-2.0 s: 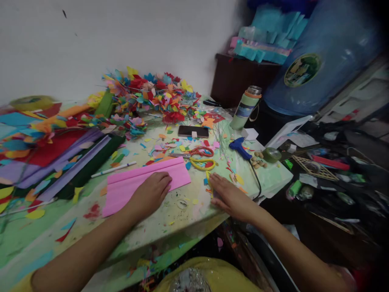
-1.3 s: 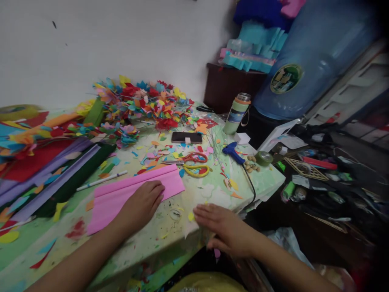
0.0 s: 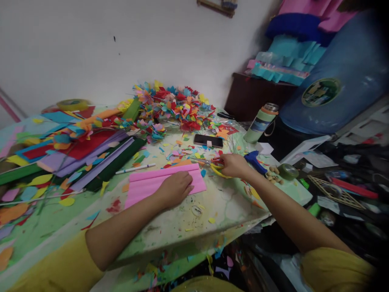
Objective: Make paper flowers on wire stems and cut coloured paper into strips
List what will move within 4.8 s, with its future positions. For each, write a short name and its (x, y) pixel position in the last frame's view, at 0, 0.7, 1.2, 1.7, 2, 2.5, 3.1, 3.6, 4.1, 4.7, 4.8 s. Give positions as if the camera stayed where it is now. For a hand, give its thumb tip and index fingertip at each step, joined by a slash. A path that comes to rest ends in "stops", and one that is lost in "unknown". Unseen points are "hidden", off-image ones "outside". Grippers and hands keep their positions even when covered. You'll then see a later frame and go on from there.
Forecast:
scissors with yellow and red handles: (214, 166) (232, 171) (231, 188) (227, 190) (224, 190) (224, 190) (224, 190) (226, 190) (226, 191) (220, 191) (220, 191)
left hand: (193, 186)/(190, 187) (193, 187)/(189, 188) (193, 188)/(188, 189) (192, 186)/(193, 181) stops
right hand: (220, 169)/(222, 165) (228, 175)/(226, 164) (227, 200)/(222, 178) (225, 202)/(218, 184) (223, 201)/(216, 184) (223, 201)/(216, 183) (224, 198)/(216, 184) (226, 196)/(219, 185) (226, 197)/(220, 186) (219, 202)/(213, 185) (219, 202)/(213, 186)

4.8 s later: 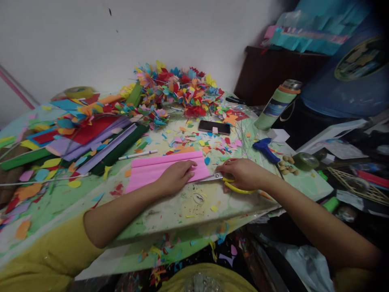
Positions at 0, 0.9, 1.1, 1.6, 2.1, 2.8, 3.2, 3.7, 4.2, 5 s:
scissors with yellow and red handles: (224, 179) (224, 180) (225, 180) (224, 181) (219, 181) (219, 181) (219, 181) (218, 181) (218, 181) (215, 181)
right hand: (223, 191)/(218, 174) (223, 191)/(218, 175) (224, 191)/(219, 176) (223, 191)/(218, 176) (221, 185)/(218, 177) (222, 184)/(217, 177) (221, 185)/(219, 177) (219, 187)/(220, 177) (219, 187)/(220, 177) (214, 191)/(215, 177)

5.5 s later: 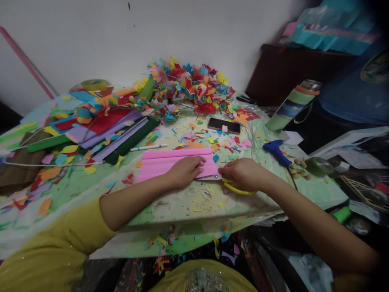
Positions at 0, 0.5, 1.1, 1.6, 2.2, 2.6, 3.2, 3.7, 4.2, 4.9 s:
scissors with yellow and red handles: (223, 180) (220, 181) (220, 181) (216, 181) (214, 182) (208, 181) (208, 181) (202, 182) (198, 182) (191, 183)
left hand: (202, 169)/(205, 163) (202, 168)/(205, 163) (192, 169)/(195, 157) (192, 168)/(195, 157) (192, 167)/(195, 157) (191, 167)/(194, 156) (178, 164)/(183, 152) stops
right hand: (224, 187)/(223, 177) (220, 185)/(223, 178) (220, 186)/(222, 178) (215, 186)/(216, 176) (216, 183)/(219, 179) (208, 185)/(213, 179) (210, 184)/(214, 179) (201, 189)/(206, 179) (195, 193)/(203, 179) (189, 191)/(196, 180)

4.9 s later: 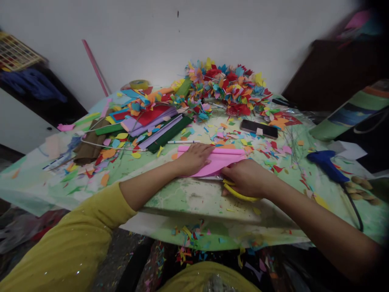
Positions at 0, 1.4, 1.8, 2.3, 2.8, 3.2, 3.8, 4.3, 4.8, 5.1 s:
scissors with yellow and red handles: (224, 182) (215, 181) (210, 181) (205, 180) (201, 179) (240, 181) (265, 155) (265, 157) (271, 157) (277, 162)
narrow pink crepe paper strip: hidden hidden hidden hidden hidden hidden (217, 153) (216, 155) (212, 142) (212, 143)
left hand: (211, 162)/(215, 149) (201, 161)/(204, 147) (201, 162)/(204, 147) (201, 162)/(204, 147) (201, 162)/(204, 148) (200, 161)/(203, 148) (205, 172)/(203, 168) (205, 154)/(202, 157) (214, 157)/(213, 153) (212, 156)/(214, 156)
right hand: (223, 189)/(229, 180) (213, 187)/(222, 179) (209, 185)/(216, 178) (203, 185)/(210, 177) (199, 184)/(205, 178) (242, 184)/(236, 173) (270, 160)/(273, 147) (275, 161)/(276, 155) (278, 159)/(280, 152) (244, 177)/(243, 170)

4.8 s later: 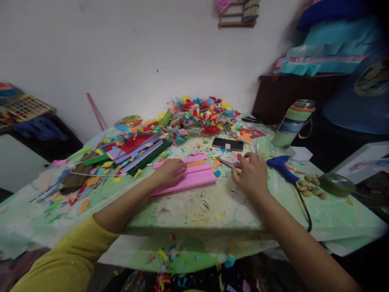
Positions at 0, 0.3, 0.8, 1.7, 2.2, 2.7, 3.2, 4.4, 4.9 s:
left hand: (185, 173)/(186, 169) (184, 173)/(187, 172) (185, 162)/(191, 157) (167, 185)/(166, 186) (166, 189)/(177, 178) (181, 207)/(191, 189) (184, 211)/(192, 190) (205, 184)/(204, 185) (206, 185)/(205, 186)
right hand: (234, 168)/(237, 162) (208, 188)/(208, 182) (212, 189)/(211, 193) (206, 178)/(210, 182) (204, 182)/(213, 183) (206, 180)/(213, 184) (191, 196)/(193, 178) (207, 206)/(209, 183) (242, 176)/(244, 169)

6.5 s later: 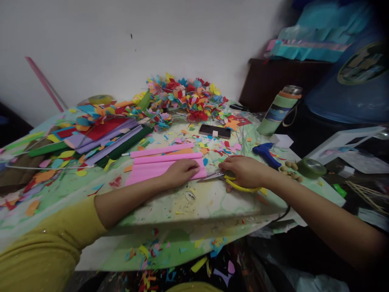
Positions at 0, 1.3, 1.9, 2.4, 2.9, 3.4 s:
scissors with yellow and red handles: (226, 177) (226, 178) (220, 178) (221, 180) (216, 179) (213, 180)
right hand: (226, 188)/(222, 173) (227, 188)/(221, 175) (221, 188)/(216, 176) (224, 186)/(217, 178) (218, 185)/(219, 180) (215, 185)/(217, 181)

